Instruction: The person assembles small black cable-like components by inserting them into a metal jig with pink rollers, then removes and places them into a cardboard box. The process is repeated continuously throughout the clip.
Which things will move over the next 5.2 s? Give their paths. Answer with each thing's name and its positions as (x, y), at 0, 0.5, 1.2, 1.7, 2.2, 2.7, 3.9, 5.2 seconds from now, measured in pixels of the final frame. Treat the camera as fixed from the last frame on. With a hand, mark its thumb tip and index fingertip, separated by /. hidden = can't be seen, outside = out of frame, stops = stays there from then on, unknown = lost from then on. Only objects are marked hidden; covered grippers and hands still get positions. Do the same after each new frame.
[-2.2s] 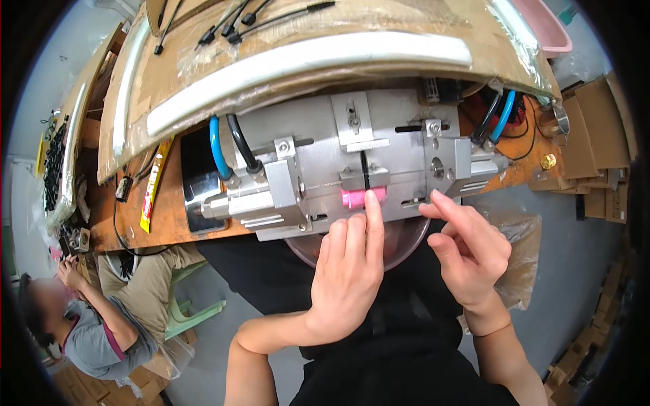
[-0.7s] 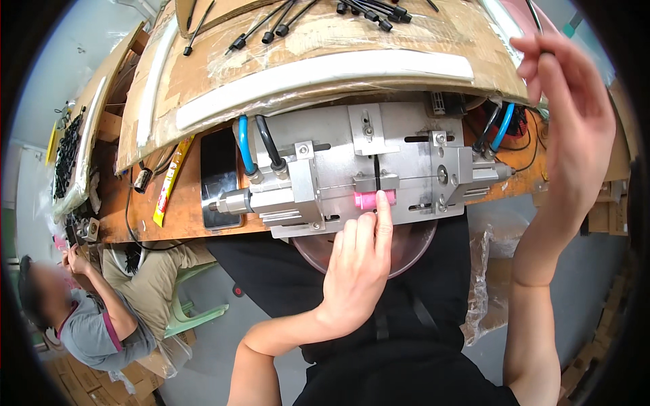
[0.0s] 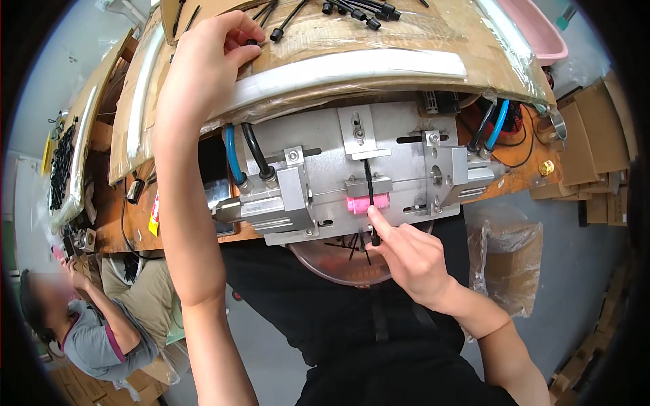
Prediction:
black plastic wand: (264, 20) (366, 185) hidden hidden hidden hidden hidden hidden
black plastic wand: (290, 17) (290, 17) (278, 25) (349, 171) (369, 184) hidden hidden hidden
black plastic wand: (237, 38) (237, 38) (237, 38) (237, 38) (237, 38) (260, 41) (369, 185) hidden
black plastic wand: hidden hidden hidden hidden hidden outside (527, 67) hidden
left hand: (251, 49)/(253, 35) (360, 254)/(368, 202) (278, 33)/(280, 14) (349, 245)/(350, 191) (367, 245)/(374, 197) (222, 67)/(225, 52) (371, 243)/(375, 201) (186, 54)/(177, 51)
right hand: (374, 247)/(372, 207) outside (383, 250)/(382, 215) (389, 252)/(402, 200) (425, 223)/(444, 173) (396, 13)/(392, 3) (554, 113)/(531, 81) (440, 168)/(454, 112)

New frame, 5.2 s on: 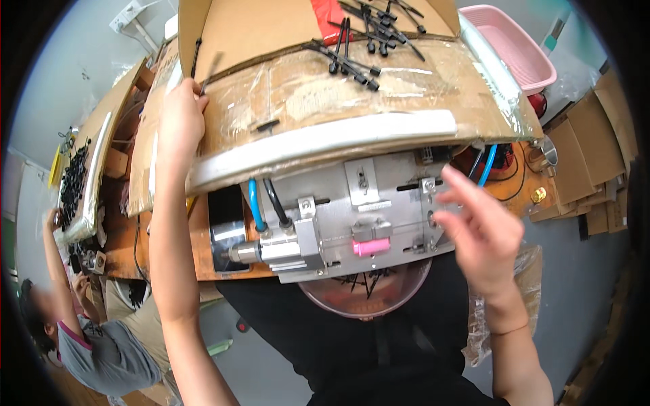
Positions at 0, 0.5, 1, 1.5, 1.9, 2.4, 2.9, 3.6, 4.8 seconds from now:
black plastic wand: (210, 73) (232, 37) (279, 52) (269, 37) (296, 158) (374, 225) (367, 280) hidden hidden
bunch of black plastic wands: (386, 22) (383, 24) (344, 59) (331, 83) stops
black plastic wand: hidden hidden hidden hidden hidden (511, 89) (375, 243) hidden hidden
left hand: (202, 98)/(193, 93) (207, 52)/(204, 50) (258, 79)/(255, 73) (242, 61)/(242, 51) (285, 207)/(283, 155) (377, 276)/(377, 238) (366, 296)/(355, 259) (311, 56)/(310, 49) (371, 219)/(369, 182)
right hand: (433, 215)/(444, 167) (372, 1)/outside (281, 122)/(278, 114) (463, 61)/(463, 58) (418, 51)/(415, 40) (525, 126)/(516, 101) (379, 283)/(378, 249) (410, 72)/(402, 47) (413, 276)/(417, 252)

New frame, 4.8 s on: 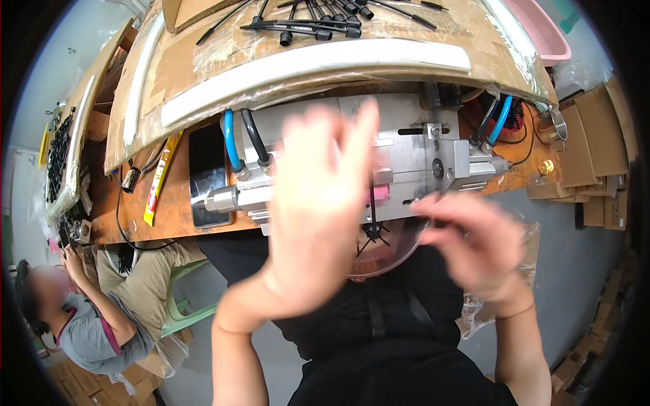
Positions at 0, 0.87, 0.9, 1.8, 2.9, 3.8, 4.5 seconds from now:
black plastic wand: (425, 208) (382, 189) (382, 189) hidden hidden hidden hidden
black plastic wand: hidden outside outside (375, 170) hidden hidden hidden
black plastic wand: hidden hidden hidden (263, 27) (360, 142) hidden hidden
black plastic wand: hidden hidden hidden hidden hidden (310, 8) (372, 174)
left hand: (372, 158)/(371, 111) (301, 40)/(287, 35) (305, 36)/(291, 30) (369, 235)/(377, 186) (347, 229)/(358, 179) (335, 28)/(314, 17) (366, 242)/(378, 189)
right hand: (419, 231)/(427, 200) (398, 4)/outside outside (561, 78)/(541, 53) (364, 10)/outside (376, 235)/(374, 192) (428, 219)/(445, 173)

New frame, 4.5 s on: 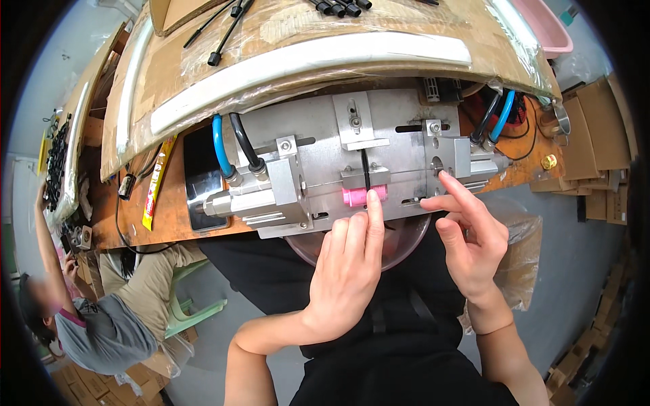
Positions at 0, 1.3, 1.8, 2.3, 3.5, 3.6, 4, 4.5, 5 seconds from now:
black plastic wand: (229, 33) (373, 171) hidden hidden hidden hidden hidden hidden hidden
black plastic wand: hidden (558, 58) (374, 202) hidden hidden hidden hidden hidden hidden
black plastic wand: hidden hidden hidden (259, 26) (275, 132) (258, 136) (327, 162) (367, 174) (365, 214)
black plastic wand: hidden hidden hidden (504, 49) (474, 0) hidden hidden hidden hidden
left hand: (361, 243)/(372, 191) (368, 237)/(378, 187) (333, 11)/outside (245, 63)/(253, 49) (290, 211)/(292, 193) (280, 212)/(281, 194) (328, 236)/(336, 185) (362, 239)/(369, 190) (358, 264)/(354, 210)
right hand: (424, 221)/(440, 173) (584, 87)/(540, 40) (378, 236)/(378, 200) (506, 88)/(506, 75) (479, 1)/outside outside outside unknown

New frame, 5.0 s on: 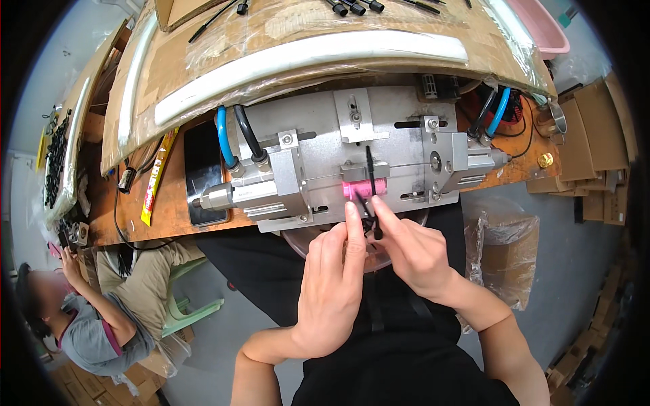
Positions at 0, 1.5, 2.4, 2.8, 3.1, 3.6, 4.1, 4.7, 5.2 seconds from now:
black plastic wand: hidden hidden hidden (299, 117) (366, 172) (368, 196) hidden hidden hidden
black plastic wand: hidden outside outside (379, 6) (385, 71) (383, 191) (367, 185) hidden hidden
black plastic wand: hidden hidden hidden hidden hidden hidden (266, 78) (367, 169) hidden
left hand: (357, 258)/(353, 203) (358, 238)/(361, 190) outside (301, 207)/(304, 137) (360, 240)/(367, 186) (356, 42)/(345, 11) (280, 135)/(289, 113) (369, 233)/(370, 186) (320, 8)/outside

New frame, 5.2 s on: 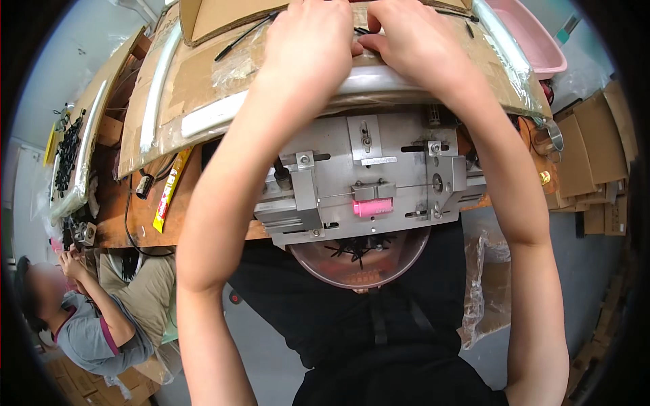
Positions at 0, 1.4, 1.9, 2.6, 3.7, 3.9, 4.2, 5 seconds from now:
black plastic wand: (363, 31) (376, 203) hidden hidden hidden hidden hidden hidden
black plastic wand: hidden (305, 50) (376, 192) hidden hidden hidden hidden hidden
black plastic wand: (245, 36) (245, 36) (245, 36) (269, 16) (374, 187) (374, 187) (375, 184) hidden
left hand: (345, 41)/(338, 29) (310, 60)/(312, 43) (371, 253)/(378, 206) (266, 26)/(257, 25) (373, 246)/(379, 202) (367, 247)/(377, 200) (374, 247)/(382, 199) outside
right hand: (376, 39)/(389, 30) (375, 247)/(377, 207) (414, 242)/(423, 204) (413, 245)/(421, 214) (446, 239)/(446, 223) (447, 240)/(446, 224) (456, 238)/(450, 225) outside

